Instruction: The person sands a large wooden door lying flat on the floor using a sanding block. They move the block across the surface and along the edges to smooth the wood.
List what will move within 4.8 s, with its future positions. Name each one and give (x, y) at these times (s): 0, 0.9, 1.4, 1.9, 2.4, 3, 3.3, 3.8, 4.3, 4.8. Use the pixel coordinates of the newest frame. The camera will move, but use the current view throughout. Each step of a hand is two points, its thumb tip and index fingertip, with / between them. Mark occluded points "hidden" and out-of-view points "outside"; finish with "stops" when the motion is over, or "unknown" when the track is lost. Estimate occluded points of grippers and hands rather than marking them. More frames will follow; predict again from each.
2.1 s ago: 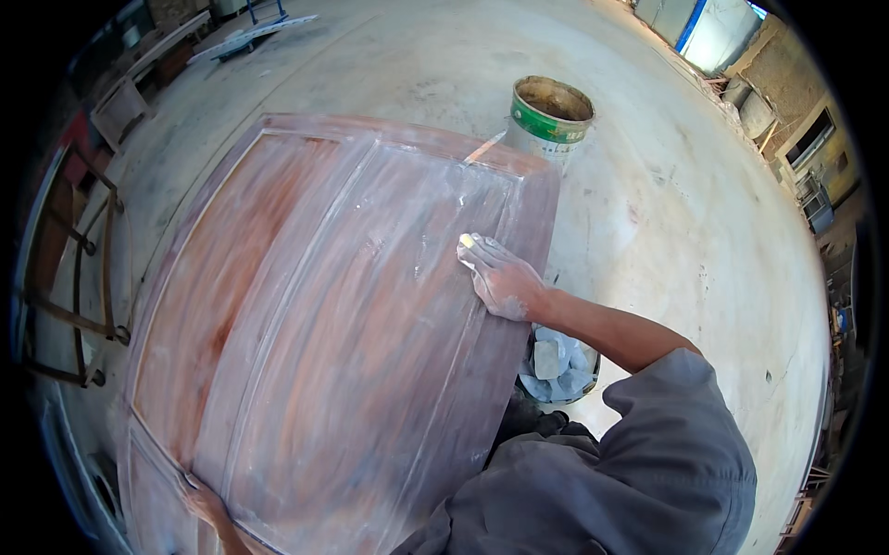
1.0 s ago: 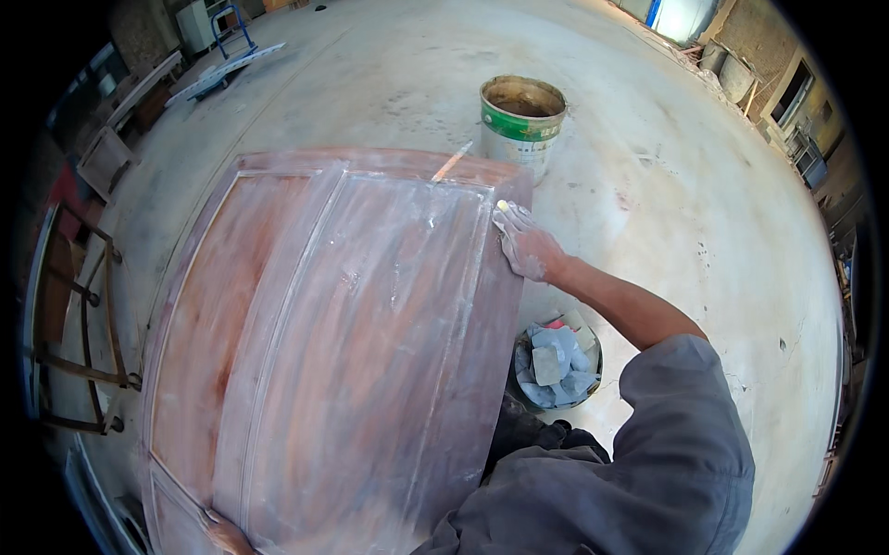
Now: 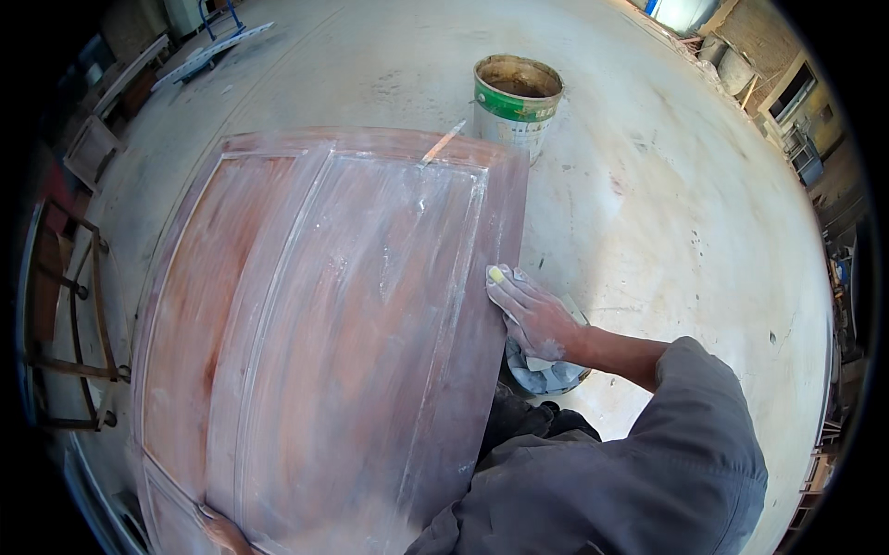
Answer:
small worn sanding pad: (497, 280) (473, 383) (434, 148) (362, 145) (467, 162) (482, 162) (480, 159) (514, 160) (498, 148) (441, 136)
orange-handled scraper knife: (443, 143) (443, 143) (431, 141) (298, 153) stops
left hand: (202, 504)/(195, 501) (200, 494)/(192, 495) (216, 384)/(203, 380) (220, 382)/(206, 378) (215, 389)/(200, 383) (214, 393)/(200, 388) (213, 395)/(200, 390) (215, 393)/(201, 388) (214, 386)/(201, 381) (216, 384)/(201, 378)
right hand: (515, 319)/(494, 287) (501, 408)/(473, 391) (432, 174)/(428, 144) (358, 169)/(355, 148) (470, 187)/(470, 168) (477, 187)/(477, 163) (474, 188)/(475, 164) (496, 181)/(501, 160) (481, 170)/(489, 151) (443, 166)/(446, 149)

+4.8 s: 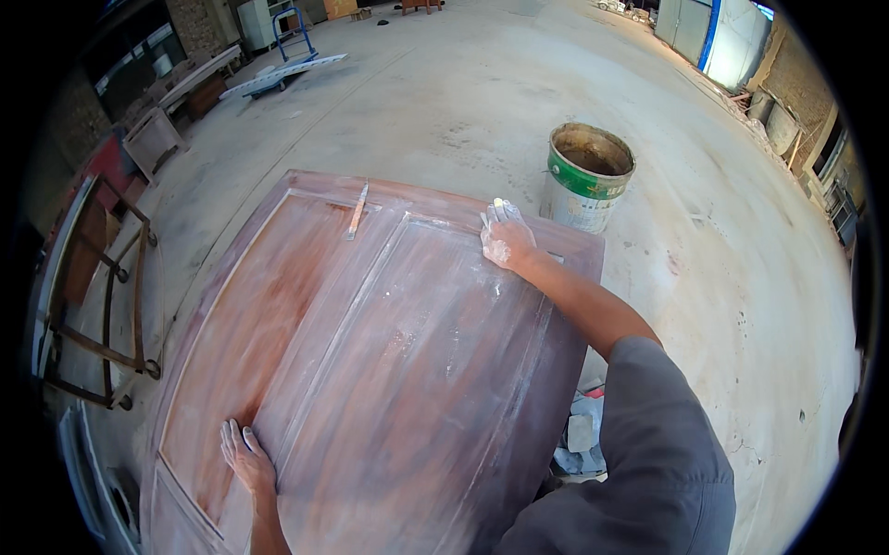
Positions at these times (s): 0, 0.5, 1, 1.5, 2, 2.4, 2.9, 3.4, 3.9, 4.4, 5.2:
small worn sanding pad: (496, 210) (444, 205) (434, 201) (402, 194) (396, 185) (432, 193) (392, 197) (397, 203) (408, 201) (402, 192) (457, 215)
right hand: (497, 242)/(500, 224) (443, 231)/(445, 218) (424, 219)/(428, 204) (396, 218)/(396, 208) (392, 209)/(396, 197) (427, 214)/(427, 202) (403, 225)/(405, 219) (406, 224)/(405, 218) (407, 221)/(402, 214) (411, 221)/(411, 212) (461, 240)/(456, 224)

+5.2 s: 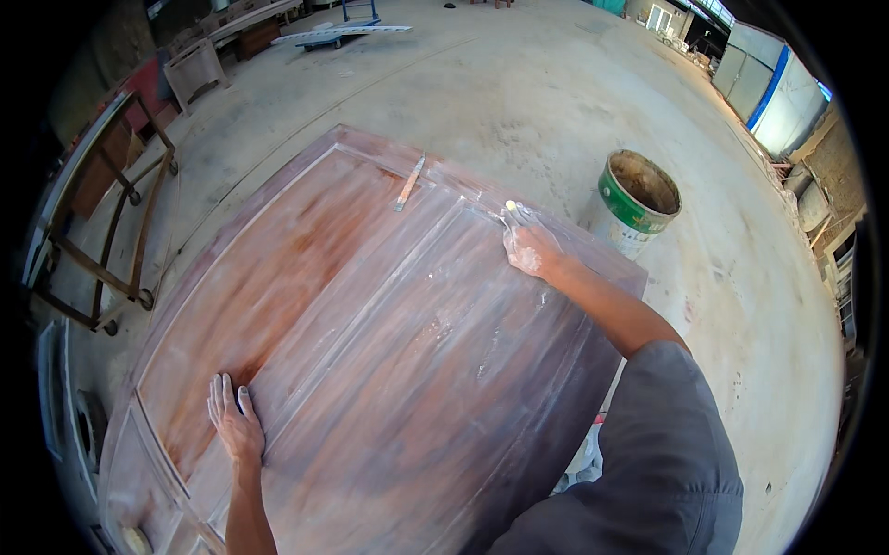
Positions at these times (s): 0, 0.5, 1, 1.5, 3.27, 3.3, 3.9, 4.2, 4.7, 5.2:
small worn sanding pad: (510, 212) (488, 207) (522, 217) (533, 224) (631, 268) (627, 277) (530, 438) (560, 358) (495, 454) (449, 463)
right hand: (508, 239)/(506, 221) (493, 245)/(496, 236) (515, 240)/(518, 217) (527, 249)/(530, 225) (618, 292)/(619, 273) (619, 295)/(620, 274) (526, 474)/(525, 447) (543, 404)/(547, 371) (503, 489)/(492, 461) (471, 501)/(449, 476)

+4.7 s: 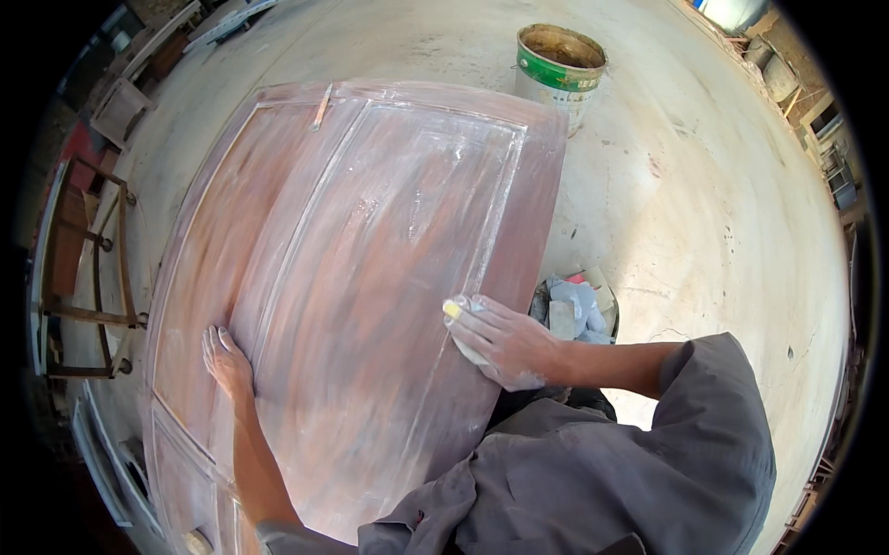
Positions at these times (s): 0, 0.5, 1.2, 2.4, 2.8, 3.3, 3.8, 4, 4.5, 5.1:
small worn sanding pad: (458, 315) (414, 333) (457, 160) (458, 249) (440, 258) stops
grey sandpaper sheet with pale green back: hidden hidden hidden hidden hidden (496, 529) (494, 529) (502, 532) (505, 541) outside
left hand: (222, 333)/(211, 328) (225, 328)/(214, 324) (226, 324)/(214, 319) outside outside (510, 500)/(510, 490) (499, 524)/(500, 521) (511, 534)/(508, 534) (523, 543)/(520, 542) outside
right hand: (479, 353)/(456, 322) (447, 371)/(417, 346) (459, 191)/(453, 163) (471, 280)/(448, 241) (457, 284)/(425, 254) (462, 285)/(427, 259) stops

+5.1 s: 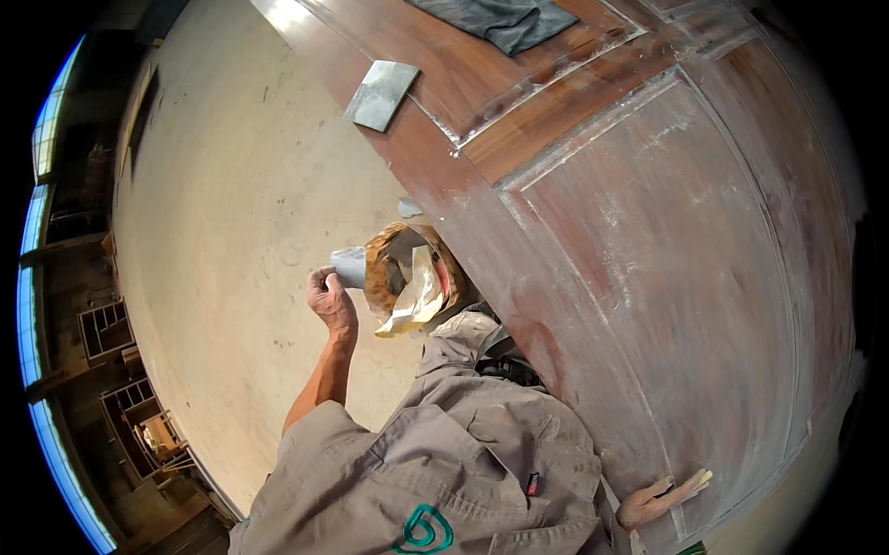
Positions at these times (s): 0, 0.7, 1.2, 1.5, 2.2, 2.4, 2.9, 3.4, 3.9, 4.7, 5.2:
grey sandpaper sheet with pale green back: (349, 266) (666, 430) (672, 416) (658, 429) (658, 437) (654, 452) (668, 452) (651, 426) (474, 218) (518, 171) (646, 76)
left hand: (329, 274)/(332, 272) (622, 389)/(661, 375) (645, 395)/(671, 365) (644, 397)/(670, 380) (684, 405)/(683, 380) (632, 469)/(673, 398) (678, 432)/(678, 394) (611, 402)/(675, 396) (460, 236)/(497, 175) (519, 179)/(550, 137) (640, 90)/(657, 59)
right hand: (674, 478)/(704, 469) (664, 425)/(655, 423) (642, 421)/(676, 408) (669, 412)/(671, 407) (641, 415)/(615, 414) (649, 420)/(614, 431) (648, 434)/(618, 448) (650, 438)/(636, 440) (685, 530)/(697, 536) stops

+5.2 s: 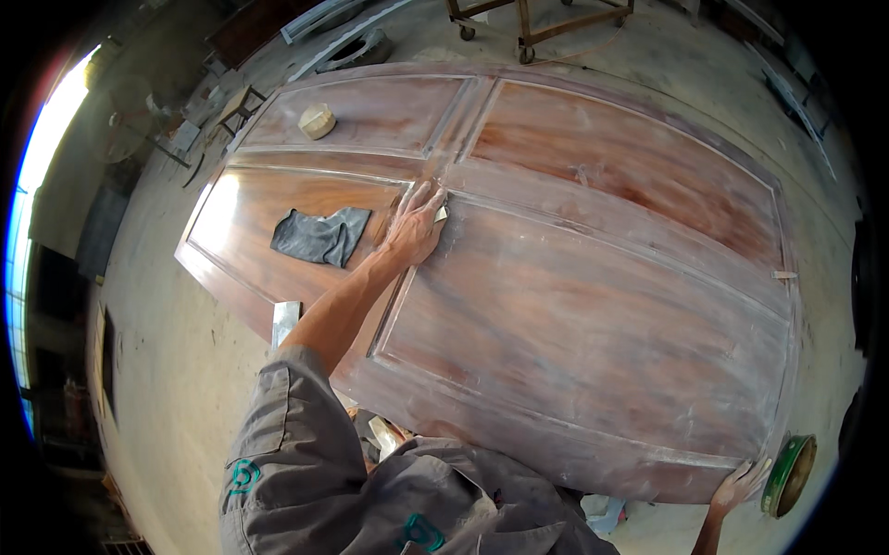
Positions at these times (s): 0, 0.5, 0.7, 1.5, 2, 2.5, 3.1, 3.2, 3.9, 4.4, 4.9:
grey sandpaper sheet with pale green back: (435, 210) (385, 316) (366, 364) (405, 277) (406, 264) (340, 386) (397, 373) (364, 361) (430, 396) (386, 374) (485, 417)
left hand: (440, 221)/(440, 188) (392, 320)/(400, 285) (372, 367)/(378, 330) (407, 288)/(422, 250) (412, 270)/(420, 237) (348, 393)/(369, 363) (361, 375)/(406, 383) (342, 375)/(391, 375) (407, 402)/(445, 401) (375, 389)/(413, 381) (470, 433)/(513, 424)

